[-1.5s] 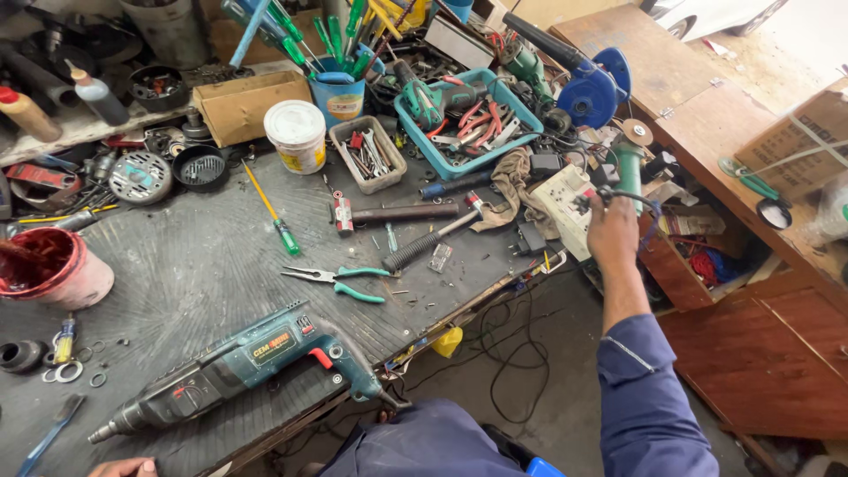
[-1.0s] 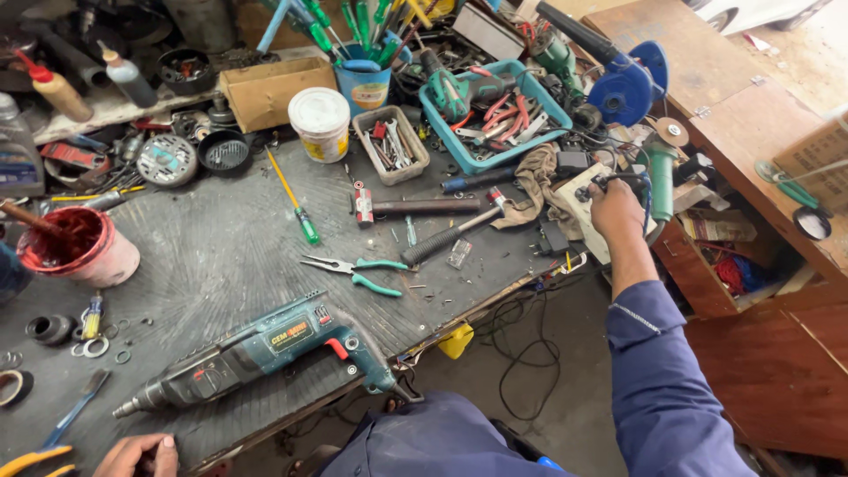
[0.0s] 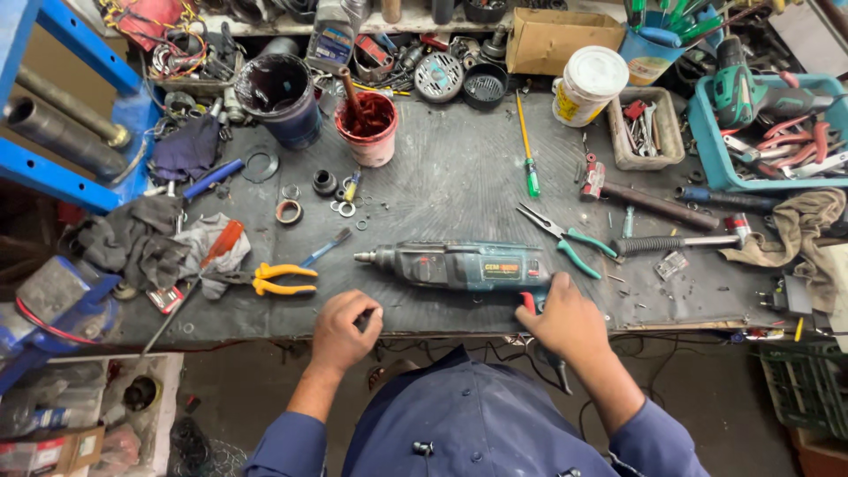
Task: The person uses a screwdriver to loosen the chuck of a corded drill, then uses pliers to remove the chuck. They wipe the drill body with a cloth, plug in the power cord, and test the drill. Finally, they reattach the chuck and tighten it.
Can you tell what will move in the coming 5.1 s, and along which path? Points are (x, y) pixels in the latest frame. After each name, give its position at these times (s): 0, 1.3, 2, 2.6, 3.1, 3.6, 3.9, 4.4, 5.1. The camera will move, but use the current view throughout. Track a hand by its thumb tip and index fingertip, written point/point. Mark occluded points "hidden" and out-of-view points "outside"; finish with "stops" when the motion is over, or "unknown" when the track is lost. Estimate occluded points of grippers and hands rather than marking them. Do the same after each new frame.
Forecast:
teal corded hammer drill: (474, 268) (467, 268) (474, 268) (476, 270) (477, 269) (478, 270) (478, 270) (484, 242) (475, 238)
left hand: (379, 311)/(372, 311) (430, 286)/(425, 254) (445, 287)/(418, 278) (401, 347)/(378, 345) (398, 346)/(375, 341) (398, 344)/(374, 341) (398, 344)/(376, 341) (397, 342)/(376, 339) (398, 327)/(379, 332)
right hand: (520, 308)/(561, 288) (523, 304)/(552, 282) (525, 306)/(554, 284) (525, 305)/(555, 281) (526, 306)/(556, 281) (523, 309)/(559, 279) (525, 307)/(557, 280) (551, 254)/(540, 268) (522, 259)/(563, 240)

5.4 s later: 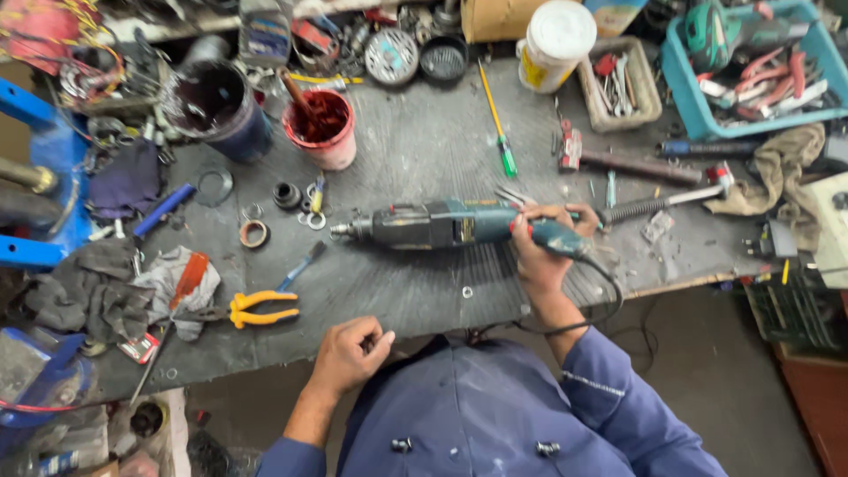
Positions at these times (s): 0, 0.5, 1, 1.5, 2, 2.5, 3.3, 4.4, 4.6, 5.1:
teal corded hammer drill: (457, 227) (472, 251) (468, 258) stops
small yellow and blue screwdriver: (317, 196) (317, 196) (317, 196) (317, 196) (317, 196) (317, 196) (317, 196) (309, 200) (347, 221) (440, 273)
left hand: (391, 335)/(373, 345) (386, 345)/(367, 351) (390, 336)/(372, 350) (390, 333)/(373, 348) (390, 334)/(374, 347) (389, 333)/(372, 347) (389, 332)/(372, 348) (313, 201)/(299, 198) (311, 215)/(305, 213) (449, 273)/(452, 261)
right hand: (516, 216)/(544, 208) (523, 228)/(561, 207) (511, 232)/(542, 216) stops

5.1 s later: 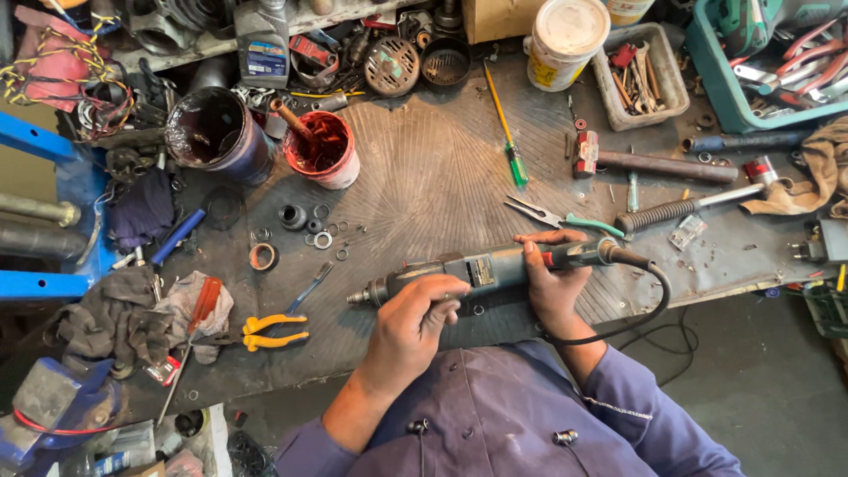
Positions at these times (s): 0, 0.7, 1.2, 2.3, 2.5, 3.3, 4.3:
small yellow and blue screwdriver: (448, 297) hidden hidden hidden hidden (461, 275) (303, 242)
left hand: (456, 301)/(458, 287) (481, 287)/(478, 258) (471, 277)/(470, 246) (482, 279)/(490, 250) (480, 279)/(486, 257) (458, 289)/(459, 280) (474, 277)/(467, 264)

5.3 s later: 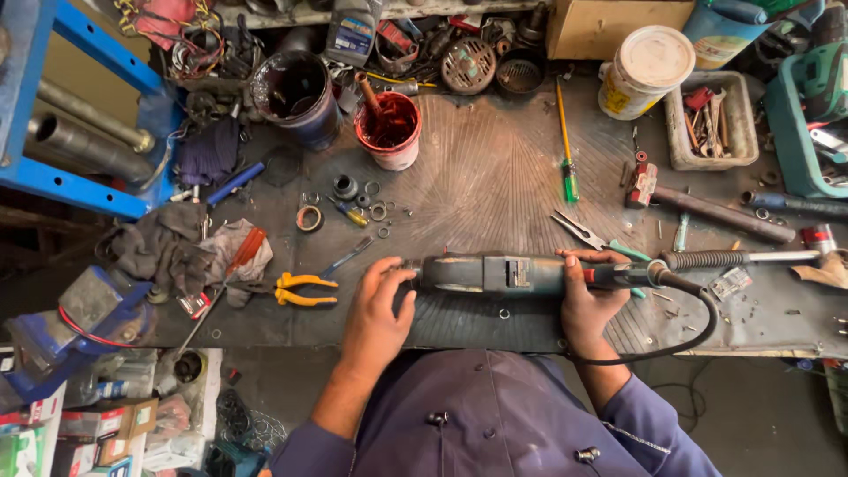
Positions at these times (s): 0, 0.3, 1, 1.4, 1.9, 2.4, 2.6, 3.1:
teal corded hammer drill: (514, 274) (516, 274) (521, 278) (524, 302) (518, 340) (523, 326) stops
left hand: (410, 295)/(405, 270) (416, 294)/(402, 246) (396, 285)/(391, 265) (394, 302)/(391, 281) (390, 316)/(392, 293) (388, 324)/(387, 302) stops
right hand: (569, 256)/(592, 256) (570, 255)/(593, 255) (566, 268)/(597, 255) (617, 320)/(639, 297) (583, 384)/(575, 374) (566, 357)/(614, 340) (568, 351)/(613, 334) (560, 350)/(608, 332)

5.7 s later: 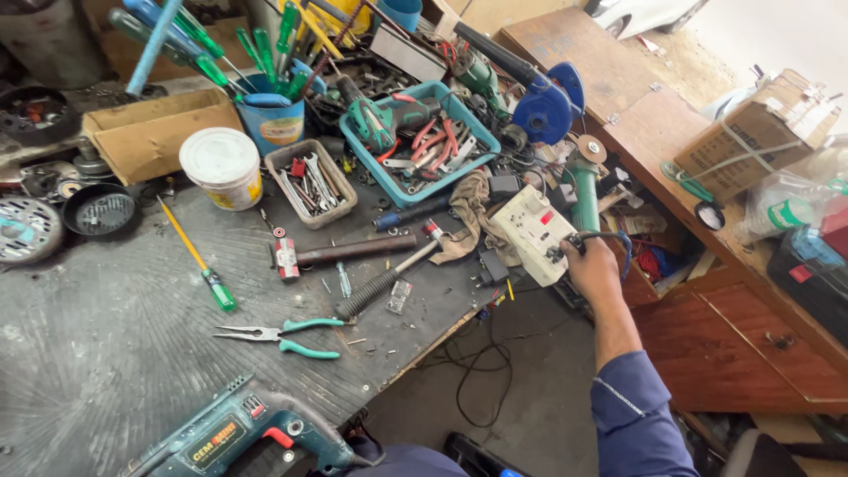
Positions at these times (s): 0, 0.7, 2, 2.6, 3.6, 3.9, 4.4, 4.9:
teal corded hammer drill: (199, 448) (199, 448) (221, 432) (213, 437) (221, 431) (220, 431) (206, 439) (213, 433)
right hand: (558, 236)/(573, 231) (542, 255)/(566, 248) (266, 437)/(274, 378) (255, 437)/(258, 375) (284, 425)/(290, 371) stops

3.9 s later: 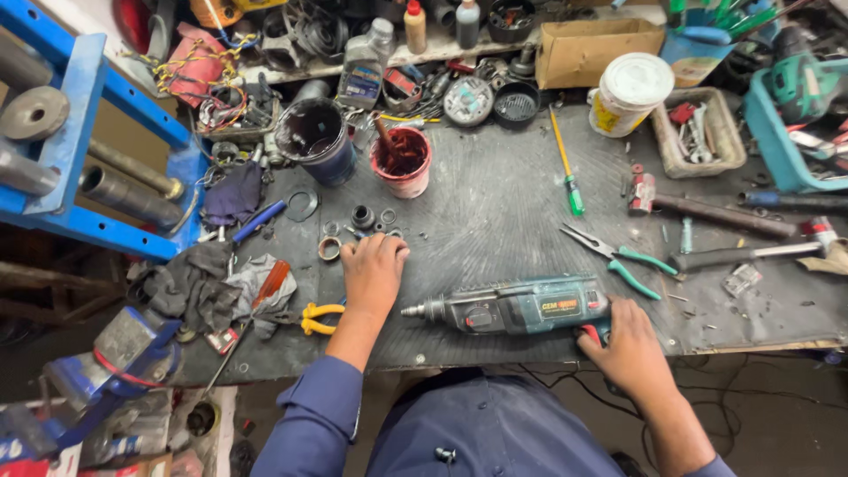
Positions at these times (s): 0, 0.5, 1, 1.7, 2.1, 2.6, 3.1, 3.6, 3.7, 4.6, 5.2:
left hand: (411, 251)/(404, 246) (416, 310)/(411, 303) (419, 305)/(418, 301) (419, 311)/(416, 303) (414, 317)/(416, 306) (419, 305)/(417, 302) (422, 303)/(415, 304) (418, 313)/(418, 301) (418, 313)/(418, 302) (417, 323)/(414, 305) (422, 336)/(418, 311)
right hand: (585, 335)/(610, 296) (583, 334)/(609, 293) (583, 335)/(608, 294) (584, 336)/(610, 295) (585, 337)/(613, 295) (586, 336)/(613, 296) (586, 335)/(612, 296) (585, 336)/(613, 295) (586, 335)/(612, 295) (585, 334)/(613, 295) (493, 348)/(500, 300)

